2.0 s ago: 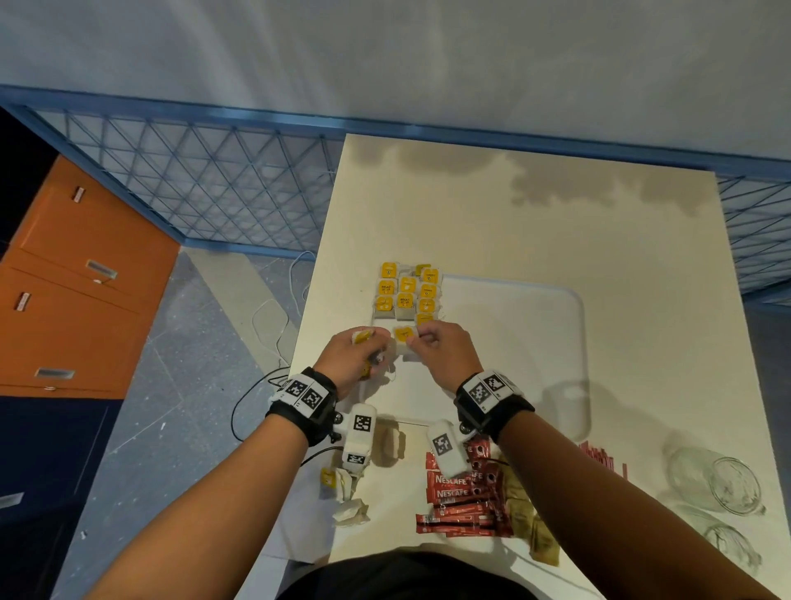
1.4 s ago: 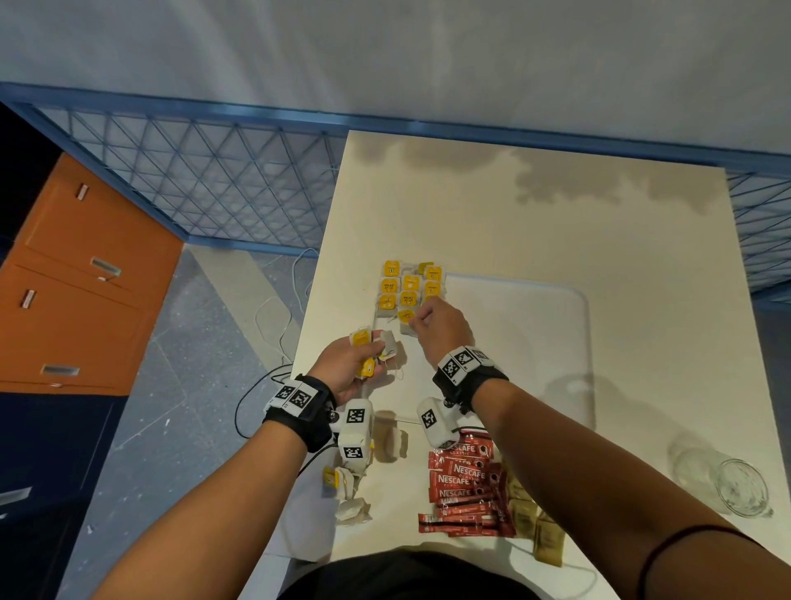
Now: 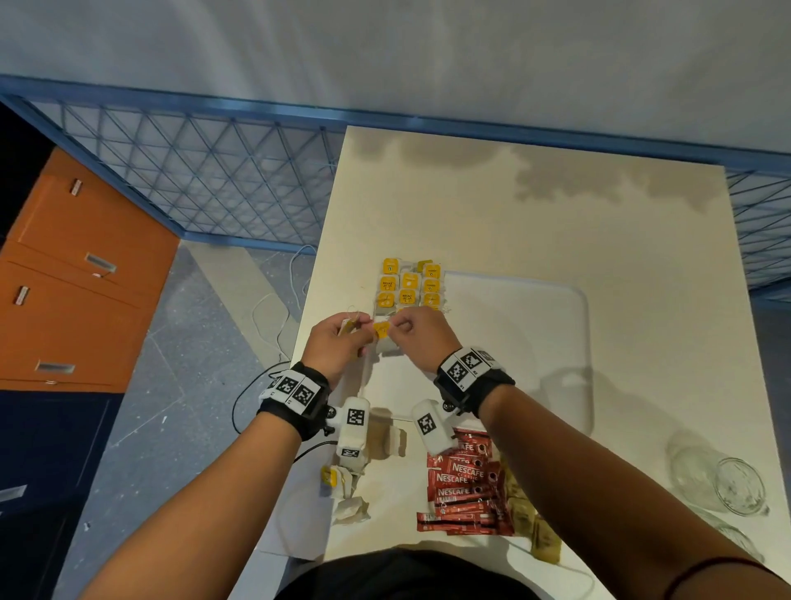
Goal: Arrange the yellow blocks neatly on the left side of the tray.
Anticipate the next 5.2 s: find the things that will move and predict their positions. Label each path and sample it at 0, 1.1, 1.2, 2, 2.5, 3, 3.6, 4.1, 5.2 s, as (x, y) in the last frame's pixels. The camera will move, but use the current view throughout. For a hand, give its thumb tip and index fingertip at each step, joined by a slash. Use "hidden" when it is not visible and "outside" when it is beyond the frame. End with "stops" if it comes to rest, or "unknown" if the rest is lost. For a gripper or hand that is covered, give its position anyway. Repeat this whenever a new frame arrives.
tea bag with yellow tag: hidden (365, 349) (370, 350) (428, 336) (428, 328) hidden hidden hidden (432, 336)
tea bag with yellow tag: hidden (363, 377) (366, 376) (377, 371) (390, 356) (398, 356) (410, 336) stops
left hand: (374, 331)/(370, 324) (371, 363)/(388, 361) (373, 364)/(389, 362) (372, 373)/(386, 352) (387, 349)/(386, 343) (394, 347)/(396, 346) (391, 380)/(405, 382) (385, 441)/(408, 429) (332, 427)/(326, 441)
right hand: (393, 330)/(392, 339) (373, 342)/(365, 338) (374, 349)/(371, 349) (436, 331)/(435, 331) (428, 325)/(429, 322) (406, 358)/(401, 352) (411, 330)/(407, 324) (407, 332)/(404, 328) (365, 454)/(357, 430)

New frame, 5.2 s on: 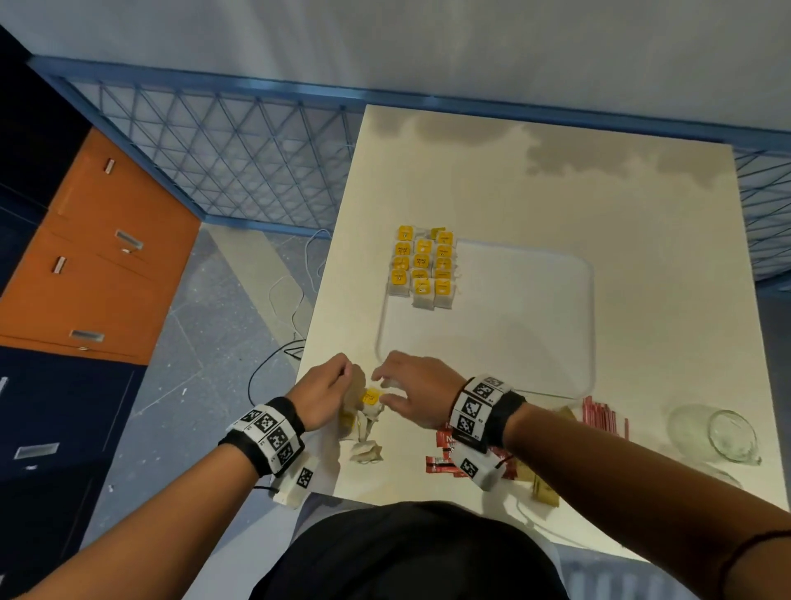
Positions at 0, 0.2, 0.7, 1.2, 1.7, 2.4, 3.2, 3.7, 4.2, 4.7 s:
tea bag with yellow tag: hidden hidden hidden hidden (405, 356) (423, 350) (438, 331) (418, 348) (415, 344) (398, 297)
tea bag with yellow tag: hidden hidden hidden hidden hidden hidden (406, 351) (402, 350) (397, 348) (379, 316)
left hand: (349, 372)/(344, 384) (375, 415)/(355, 402) (380, 453)/(357, 415) (381, 427)/(372, 407) (385, 372)/(391, 365) (417, 335)/(425, 339) (405, 339)/(402, 335) (413, 341)/(408, 325) (399, 331)/(393, 314) (374, 306)/(370, 295)
right hand: (380, 396)/(373, 377) (377, 419)/(363, 390) (371, 425)/(371, 410) (384, 410)/(382, 404) (400, 364)/(389, 354) (414, 359)/(404, 333) (438, 337)/(441, 324) (431, 354)/(418, 357) (420, 344)/(423, 341) (403, 296)/(411, 299)

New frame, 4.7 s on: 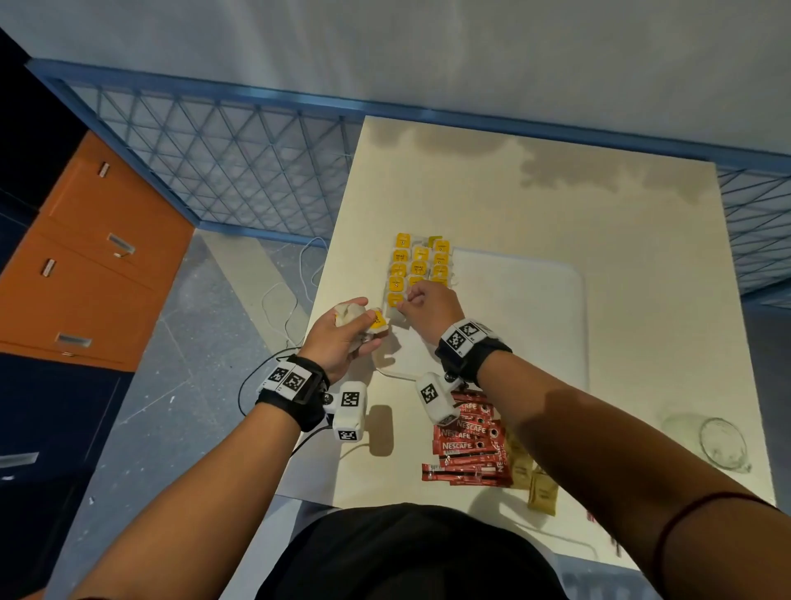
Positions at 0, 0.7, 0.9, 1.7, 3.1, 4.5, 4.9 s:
tea bag with yellow tag: (377, 322) (371, 320) (377, 322) (424, 322) hidden (442, 306) (442, 306)
tea bag with yellow tag: hidden hidden hidden (407, 344) (403, 342) (430, 328) (441, 329)
left hand: (372, 311)/(368, 300) (363, 311)/(366, 308) (367, 311)/(371, 309) (405, 334)/(408, 331) (398, 335)/(399, 332) (393, 333)/(398, 324) (395, 336)/(399, 331)
right hand: (400, 302)/(409, 305) (397, 293)/(406, 300) (382, 297)/(391, 322) (432, 315)/(432, 316) (418, 304)/(417, 303) (434, 325)/(429, 333) (446, 328)/(446, 327)

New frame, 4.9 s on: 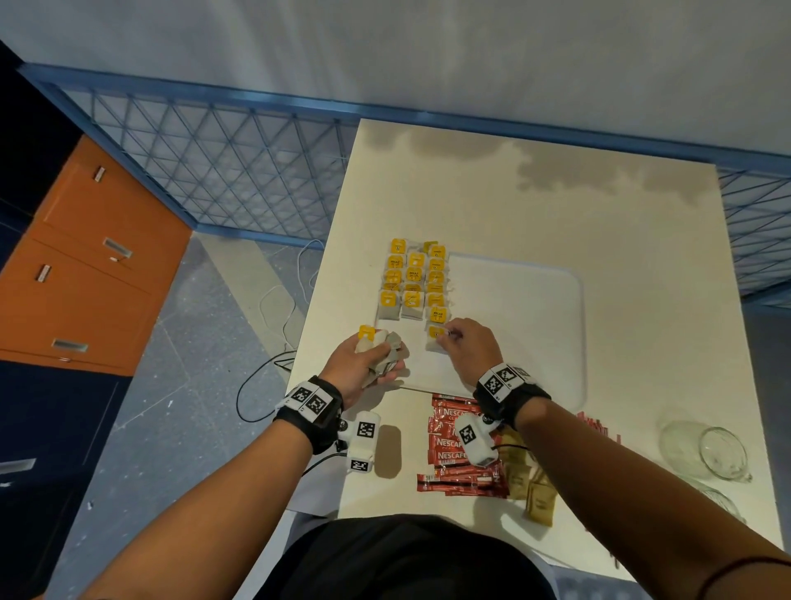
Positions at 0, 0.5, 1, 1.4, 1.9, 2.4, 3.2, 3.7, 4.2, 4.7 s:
tea bag with yellow tag: hidden hidden hidden hidden (395, 352) (398, 347) (399, 351) (399, 342) (418, 326) (399, 325)
left hand: (389, 344)/(394, 339) (395, 340)/(399, 345) (390, 334)/(392, 341) (397, 331)/(408, 337) (390, 333)/(396, 339) (394, 339)/(391, 334) (393, 342)/(394, 342) (394, 331)/(391, 337) (389, 340)/(389, 334) (398, 325)/(397, 329)
right hand: (442, 335)/(442, 334) (418, 322)/(420, 332) (410, 338)/(413, 338) (401, 347)/(395, 341) (403, 340)/(399, 331) (403, 332)/(405, 334) (414, 343)/(396, 329) (411, 327)/(400, 334) (428, 317)/(426, 323) (420, 333)/(400, 324)

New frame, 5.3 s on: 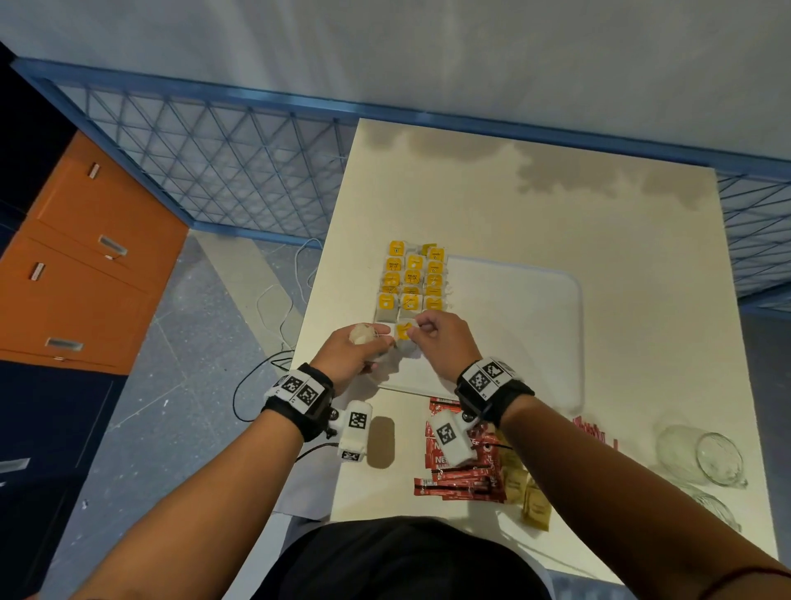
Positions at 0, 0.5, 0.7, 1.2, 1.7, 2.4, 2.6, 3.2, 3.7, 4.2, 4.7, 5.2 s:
tea bag with yellow tag: (405, 336) (407, 319) stops
tea bag with yellow tag: hidden hidden hidden (381, 348) (392, 340) (386, 325) (382, 326) (383, 320) (385, 313) stops
left hand: (390, 340)/(388, 332) (373, 349)/(382, 326) (375, 340)/(380, 324) (380, 331)/(391, 330) (389, 347)/(384, 347) (355, 357)/(362, 334) (355, 350)/(363, 336) (366, 331)/(375, 331) (373, 334)/(377, 335) (378, 355)/(387, 329) (387, 341)/(379, 343) (361, 347)/(362, 335)
right hand: (410, 329)/(413, 331) (412, 314)/(417, 303) (396, 323)/(403, 304) (393, 350)/(386, 342) (407, 341)/(401, 335) (391, 321)/(388, 324) (390, 320)/(389, 325) (368, 334)/(373, 336) (381, 349)/(380, 354) (399, 339)/(395, 349) (410, 332)/(404, 349) (391, 344)/(397, 352)

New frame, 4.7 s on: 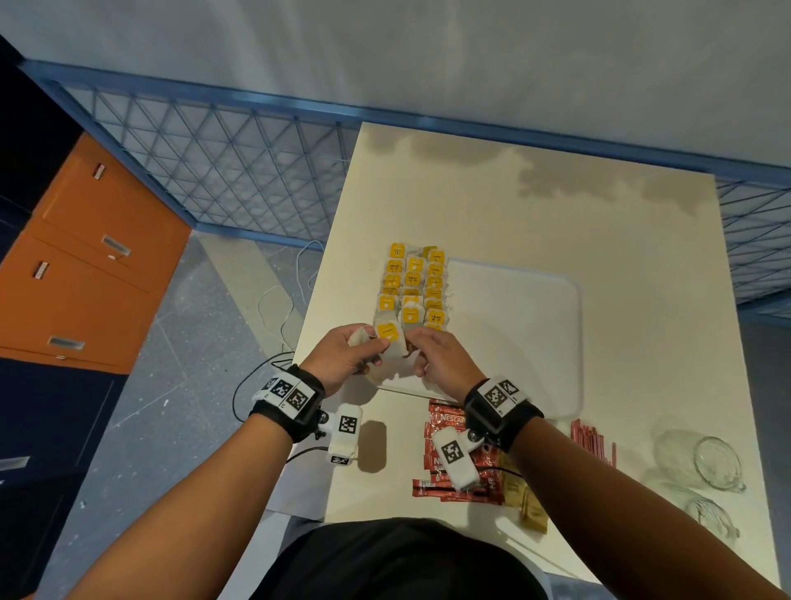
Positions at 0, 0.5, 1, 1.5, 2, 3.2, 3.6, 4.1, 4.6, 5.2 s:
tea bag with yellow tag: hidden hidden (351, 352) (366, 349) (390, 347) (405, 332) (404, 330) (409, 326) stops
tea bag with yellow tag: hidden hidden (344, 374) (351, 373) hidden (360, 385) (366, 379) (375, 376) (402, 368) (429, 348)
left hand: (387, 342)/(379, 344) (361, 348)/(363, 336) (351, 365)/(357, 342) (355, 341)/(375, 338) (379, 346)/(384, 356) (383, 370)/(383, 358) (354, 328)/(390, 352) (371, 326)/(404, 356) (398, 367)/(405, 353) (404, 344)/(401, 332)
right hand: (410, 334)/(403, 351) (391, 345)/(397, 354) (385, 326)/(390, 330) (375, 344)/(379, 360) (396, 351)/(401, 356) (409, 329)/(409, 331) (393, 336)/(395, 327) (391, 367)/(388, 367) (420, 356)/(407, 356) (434, 350)/(437, 350)

